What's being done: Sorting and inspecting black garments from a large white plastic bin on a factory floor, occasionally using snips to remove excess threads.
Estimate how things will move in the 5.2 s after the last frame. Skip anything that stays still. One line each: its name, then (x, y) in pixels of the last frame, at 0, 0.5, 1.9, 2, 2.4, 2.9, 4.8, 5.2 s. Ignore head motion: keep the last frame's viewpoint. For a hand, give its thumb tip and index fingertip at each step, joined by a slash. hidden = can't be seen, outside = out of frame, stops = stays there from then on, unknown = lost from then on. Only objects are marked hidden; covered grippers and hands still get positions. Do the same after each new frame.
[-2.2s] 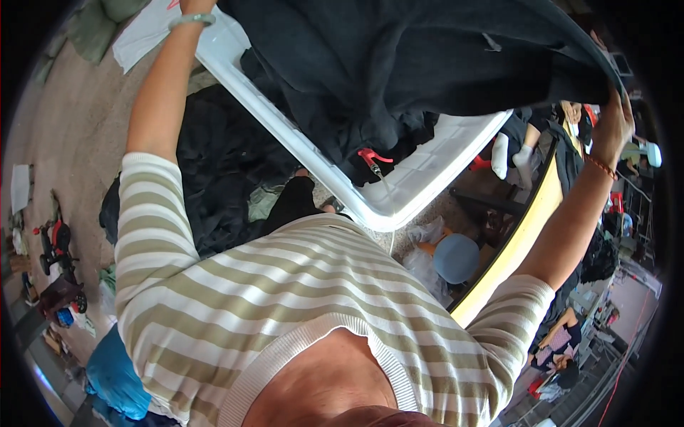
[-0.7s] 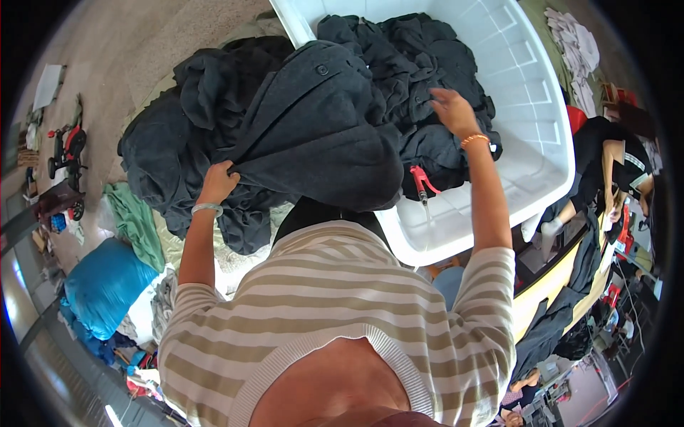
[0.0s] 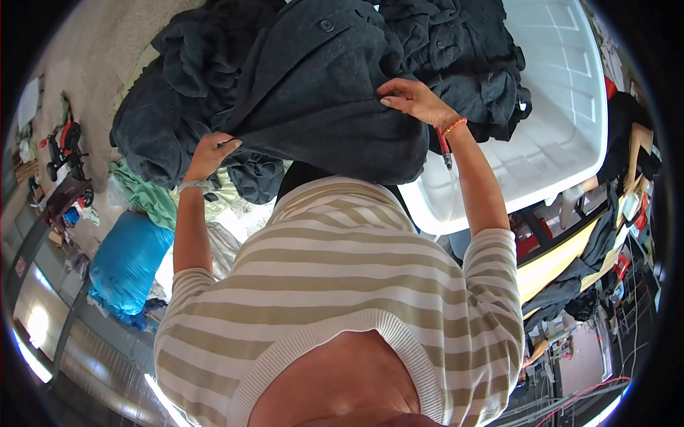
black buttoned garment: (326, 96) (316, 98) (365, 52) (366, 51) (360, 58) (352, 68) (362, 64) (367, 68)
left hand: (238, 143)/(233, 143) (202, 155)/(196, 151) (298, 48)/(303, 50) (295, 56)/(298, 59) (299, 56)/(305, 47) (305, 51)/(310, 47) (343, 42)/(349, 39) (332, 56)/(338, 53)
right hand: (384, 105)/(379, 95) (401, 91)/(402, 86) (312, 61)/(313, 46) (308, 73)/(312, 57) (314, 61)/(321, 55) (327, 63)/(320, 52) (352, 53)/(358, 45) (346, 73)/(350, 67)

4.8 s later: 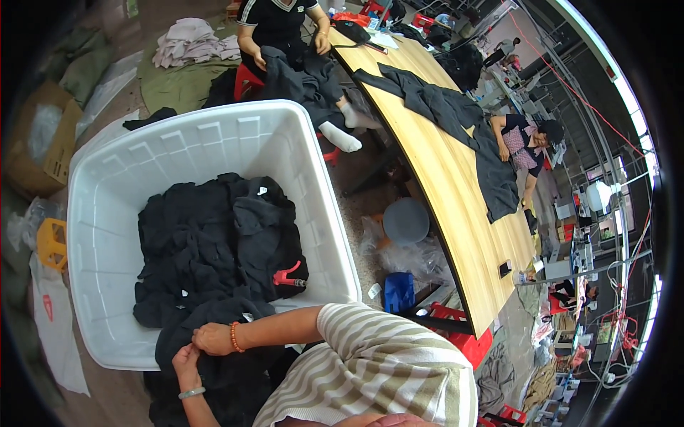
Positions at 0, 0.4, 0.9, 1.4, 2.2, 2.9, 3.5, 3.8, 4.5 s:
left hand: (196, 349)/(195, 343) (203, 362)/(201, 357) (205, 366)/(204, 365) (205, 363)/(199, 366) (223, 327)/(219, 325) (209, 317)/(208, 314) (230, 335)/(226, 328) (230, 335)/(227, 330) (231, 355)/(224, 351)
right hand: (204, 347)/(198, 341) (218, 355)/(215, 350) (217, 363)/(214, 359) (224, 344)/(220, 339) (245, 320)/(246, 320) (224, 320)/(218, 318) (237, 329)/(235, 320) (243, 330)/(241, 324) (263, 328)/(258, 323)

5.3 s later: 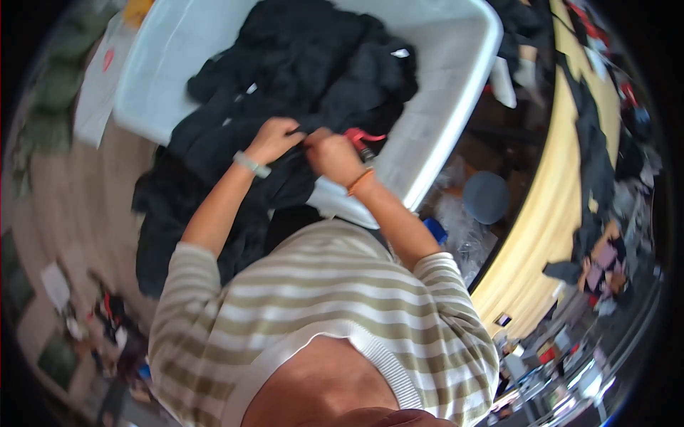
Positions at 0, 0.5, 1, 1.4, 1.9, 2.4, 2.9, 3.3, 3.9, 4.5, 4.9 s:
black buttoned garment: (256, 144) (254, 147) (249, 145) (246, 151) (245, 148) (260, 154) (156, 293) (199, 255) hidden hidden hidden
black buttoned garment: hidden hidden hidden hidden hidden hidden hidden hidden (286, 108) (217, 103) (228, 152)
left hand: (299, 137)/(293, 133) (290, 135)/(291, 134) (289, 148)/(283, 149) (292, 159)/(291, 146) (286, 158)/(287, 151) (262, 176)/(254, 160) (118, 379)/(110, 372) (149, 255)/(138, 265) (237, 154)/(233, 141) (244, 142)/(220, 124) (205, 202)/(202, 185)
right hand: (309, 151)/(308, 147) (302, 149)/(301, 139) (305, 156)/(306, 147) (303, 163)/(310, 152) (303, 168)/(301, 159) (300, 162)/(299, 161) (300, 120)/(298, 122) (328, 114)/(328, 111) (312, 115)/(320, 124) (208, 203)/(211, 206) (272, 114)/(274, 111)

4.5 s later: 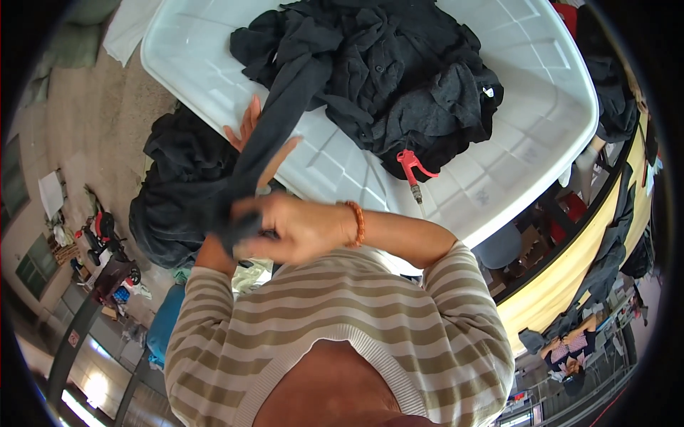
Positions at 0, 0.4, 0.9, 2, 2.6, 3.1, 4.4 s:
black buttoned garment: (283, 107) (280, 172) (302, 204) (214, 188) (305, 189) (294, 198) (332, 178)
left hand: (294, 134)/(272, 105) (241, 234)/(240, 208) (274, 288)/(281, 271) (250, 262)/(255, 246) (269, 150)/(252, 124) (236, 208)/(233, 198) (355, 81)/(355, 75)
right hand: (249, 253)/(250, 247) (347, 138)/(347, 124) (299, 141)/(307, 124) (321, 194)/(310, 151) (339, 187)/(337, 180) (349, 218)/(365, 208) (395, 252)/(398, 239)

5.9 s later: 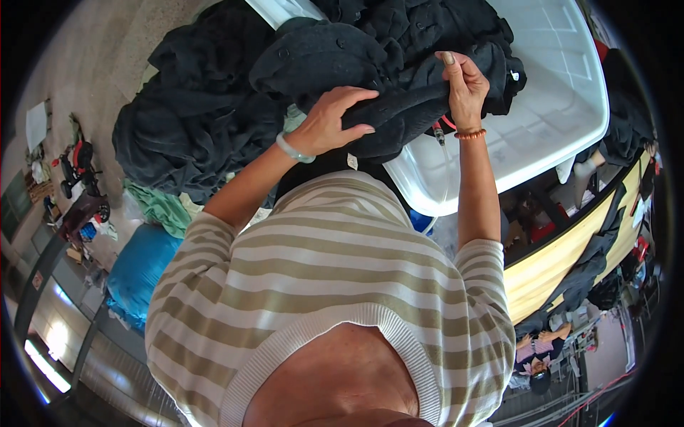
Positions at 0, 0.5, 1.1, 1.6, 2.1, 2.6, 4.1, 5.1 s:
black buttoned garment: (347, 85) (347, 97) (351, 117) (345, 103) (325, 95) (337, 82) (356, 75) (344, 77)
left hand: (370, 119)/(372, 100) (381, 142)/(382, 112) (295, 167)/(292, 164) (275, 118)/(276, 116) (297, 100)/(294, 95) (295, 113)/(288, 104) (276, 67)/(281, 62) (335, 41)/(333, 40)
right hand: (446, 56)/(437, 53) (448, 84)/(439, 81) (517, 48)/(504, 52) (510, 34)/(504, 39) (375, 57)/(366, 33) (306, 109)/(304, 103) (296, 76)/(299, 72) (350, 70)/(352, 69)

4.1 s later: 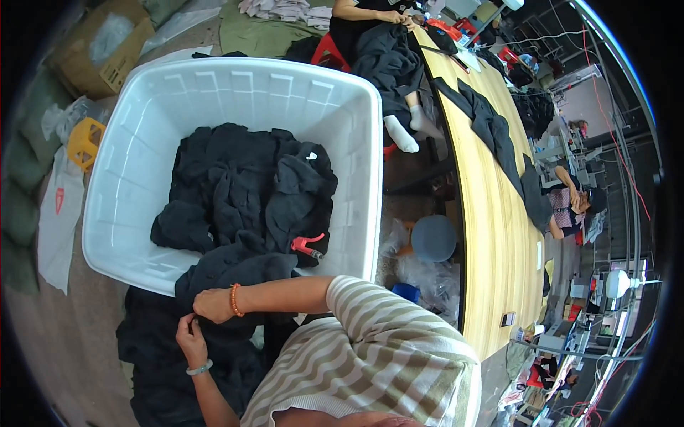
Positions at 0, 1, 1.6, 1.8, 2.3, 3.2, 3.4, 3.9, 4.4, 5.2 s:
black buttoned garment: (235, 283) (231, 291) (235, 284) (231, 282) (234, 281) (245, 295) (247, 283) (244, 294) (240, 292) (243, 280)
left hand: (194, 320)/(194, 315) (207, 275)/(205, 275) (215, 277)/(215, 277) (213, 281)/(213, 281) (216, 294)/(215, 288) (228, 284)/(216, 289) (233, 266)/(226, 267) (247, 276)/(241, 269) (237, 251)/(235, 248) (240, 264)/(240, 259)
right hand: (208, 316)/(208, 311) (227, 286)/(228, 284) (226, 286)/(221, 280) (225, 288)/(218, 277) (230, 293)/(226, 285) (253, 287)/(250, 280) (265, 269)/(262, 266) (264, 271)/(263, 268) (252, 260)/(248, 256) (253, 266)/(248, 260)

